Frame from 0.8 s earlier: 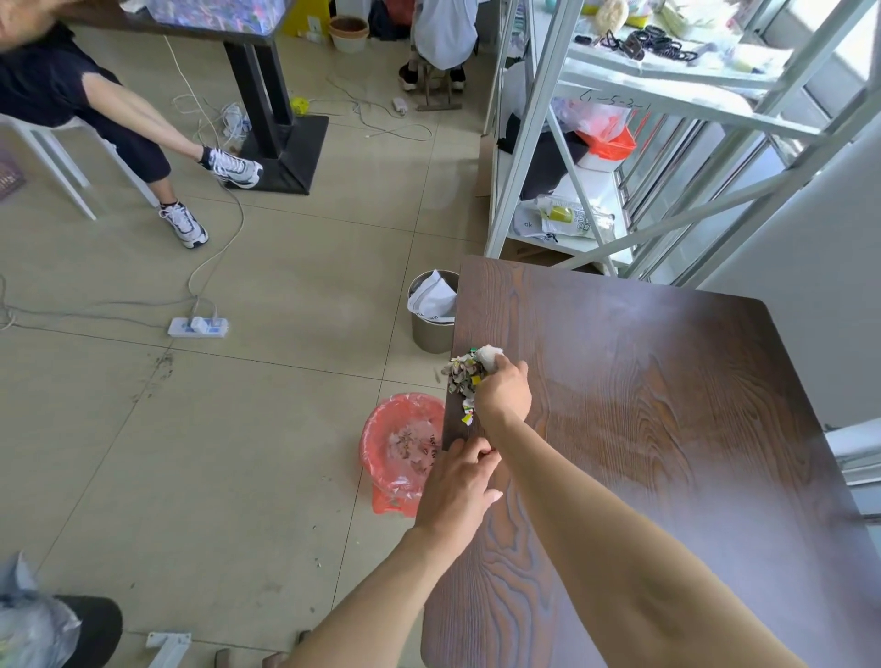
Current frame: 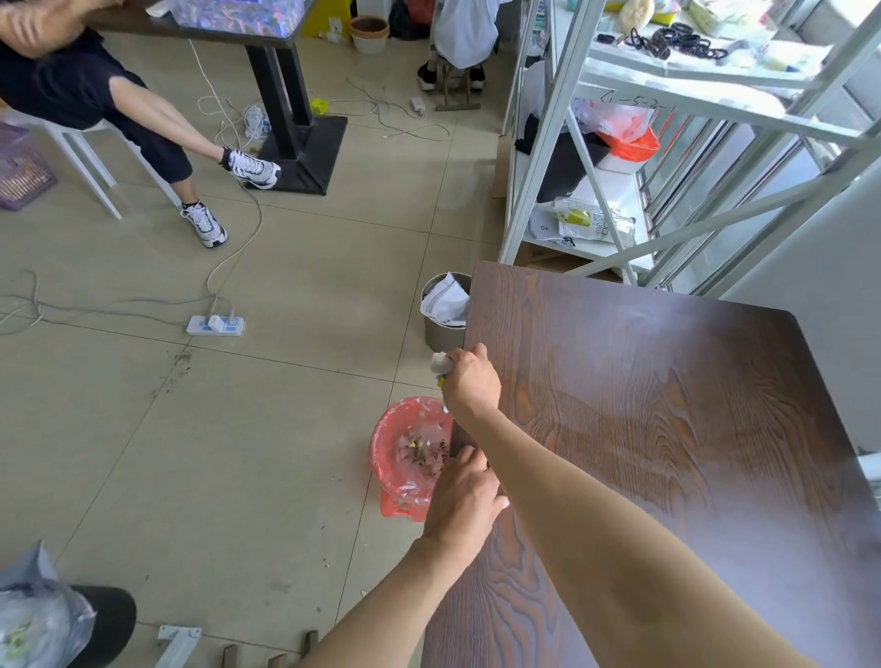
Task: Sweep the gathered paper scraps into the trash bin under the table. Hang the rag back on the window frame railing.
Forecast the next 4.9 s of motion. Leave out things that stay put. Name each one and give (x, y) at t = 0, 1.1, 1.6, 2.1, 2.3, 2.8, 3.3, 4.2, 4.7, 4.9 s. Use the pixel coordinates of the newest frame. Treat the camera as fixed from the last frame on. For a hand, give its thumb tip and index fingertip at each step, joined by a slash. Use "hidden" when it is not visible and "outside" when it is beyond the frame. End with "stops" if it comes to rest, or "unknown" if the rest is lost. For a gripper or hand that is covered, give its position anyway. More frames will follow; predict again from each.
off-white rag: (442, 364) (449, 384) (433, 378) (418, 372) (439, 368) (466, 376) (466, 375) (453, 372) (561, 379) (642, 391)
left hand: (499, 485)/(503, 467) (478, 506)/(496, 486) unknown
right hand: (452, 376)/(451, 365) (466, 396)/(452, 378) (427, 394)/(420, 367) (435, 378)/(431, 366) (450, 362)/(446, 373) (480, 373)/(470, 383) (484, 373)/(469, 381) (473, 366)/(464, 369) (621, 387)/(623, 397) (764, 404)/(780, 418)

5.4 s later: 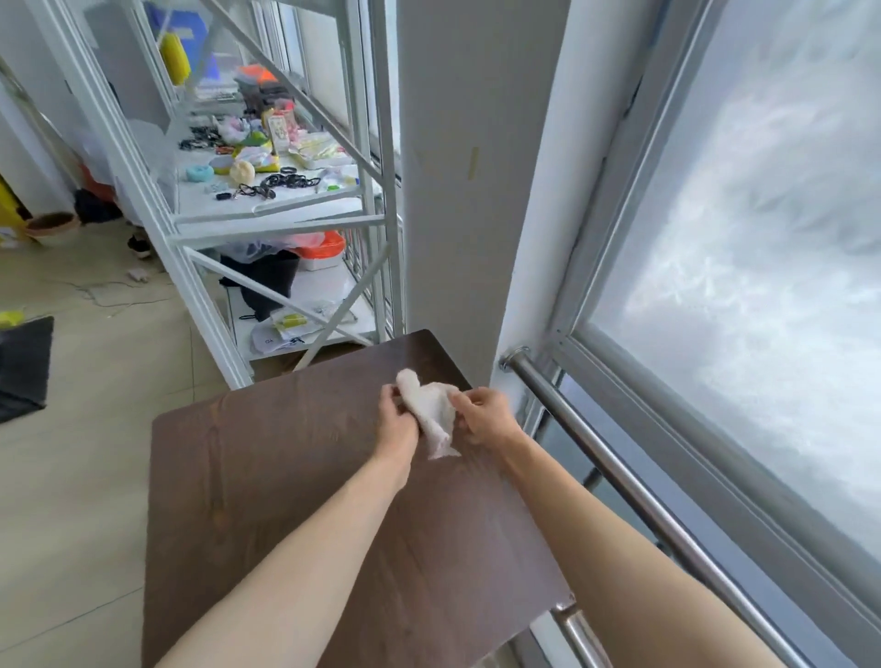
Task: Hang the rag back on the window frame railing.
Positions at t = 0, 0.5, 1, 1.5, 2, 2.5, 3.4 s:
off-white rag: (431, 410) (477, 415) (521, 403) (545, 419) (546, 416) (565, 414) (565, 414)
left hand: (406, 393)/(423, 393) (473, 396)/(472, 388) (492, 392)/(488, 388) (555, 419)/(530, 386) (538, 400)/(556, 368) (466, 417)/(462, 395) (298, 520)/(300, 529)
right hand: (449, 390)/(452, 410) (492, 396)/(503, 404) (573, 371)/(573, 363) (594, 398)/(583, 369) (564, 407)/(574, 393) (521, 401)/(519, 391) (365, 493)/(368, 489)

